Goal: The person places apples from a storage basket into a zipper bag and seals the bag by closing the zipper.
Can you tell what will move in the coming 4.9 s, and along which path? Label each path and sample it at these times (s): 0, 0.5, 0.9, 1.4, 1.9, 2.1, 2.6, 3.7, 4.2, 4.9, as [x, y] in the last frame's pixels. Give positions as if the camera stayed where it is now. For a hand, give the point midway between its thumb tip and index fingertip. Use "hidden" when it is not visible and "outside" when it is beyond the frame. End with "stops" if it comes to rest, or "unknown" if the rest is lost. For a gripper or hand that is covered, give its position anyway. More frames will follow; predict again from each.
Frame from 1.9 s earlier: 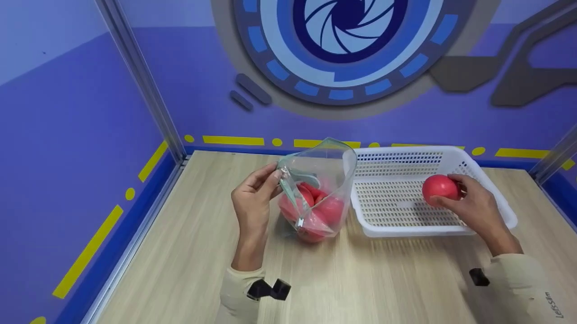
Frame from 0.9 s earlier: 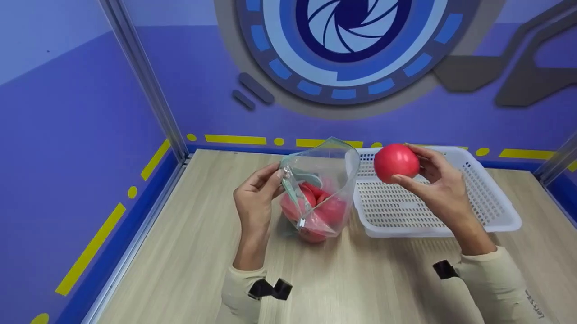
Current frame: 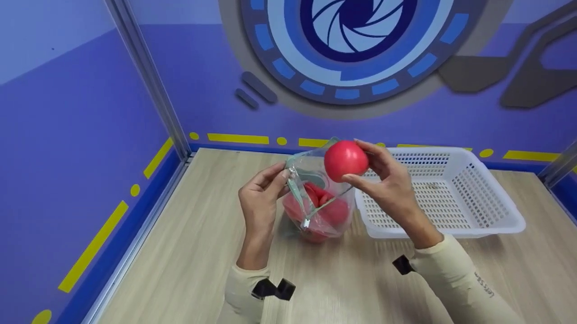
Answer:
red apple: [346, 161] [333, 179] [331, 199] [331, 204] [321, 195] [333, 208] [339, 215] hidden hidden hidden
clear zipper bag with apples: [320, 193] [319, 195] [318, 202] [319, 202] [317, 196] [319, 194] [326, 196] [317, 179] [310, 160] [312, 151]
left hand: [287, 172] [289, 172] [292, 174] [293, 174] [287, 172] [291, 174] [320, 230] [290, 182] [266, 137] [268, 122]
right hand: [353, 163] [335, 184] [337, 183] [340, 187] [348, 160] [352, 151] [352, 154] [357, 147] [355, 126] [369, 120]

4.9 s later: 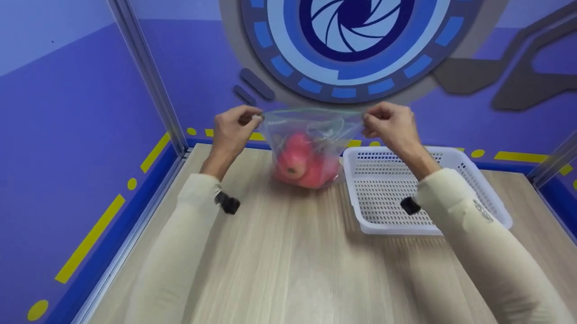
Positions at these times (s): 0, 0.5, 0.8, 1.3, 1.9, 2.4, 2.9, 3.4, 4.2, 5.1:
clear zipper bag with apples: [308, 148] [300, 168] [297, 176] [299, 186] [299, 186] [302, 183] [304, 182] [301, 184] stops
left hand: [265, 119] [248, 151] [243, 165] [243, 188] [248, 189] [256, 191] [259, 191] [259, 190] [246, 185] [241, 184]
right hand: [365, 119] [353, 164] [353, 188] [350, 213] [323, 200] [274, 193] [265, 192] [277, 192] [321, 191] [354, 191]

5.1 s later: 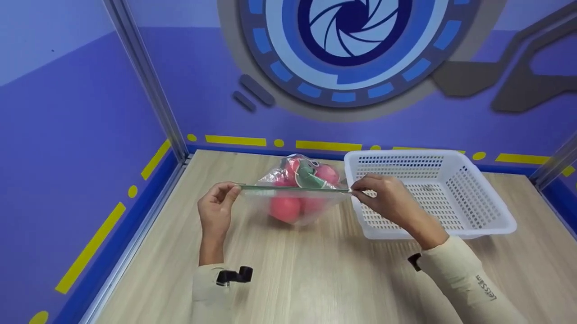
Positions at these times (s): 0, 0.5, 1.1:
left hand: [242, 190] [245, 200] [241, 213]
right hand: [355, 196] [358, 205] [347, 235]

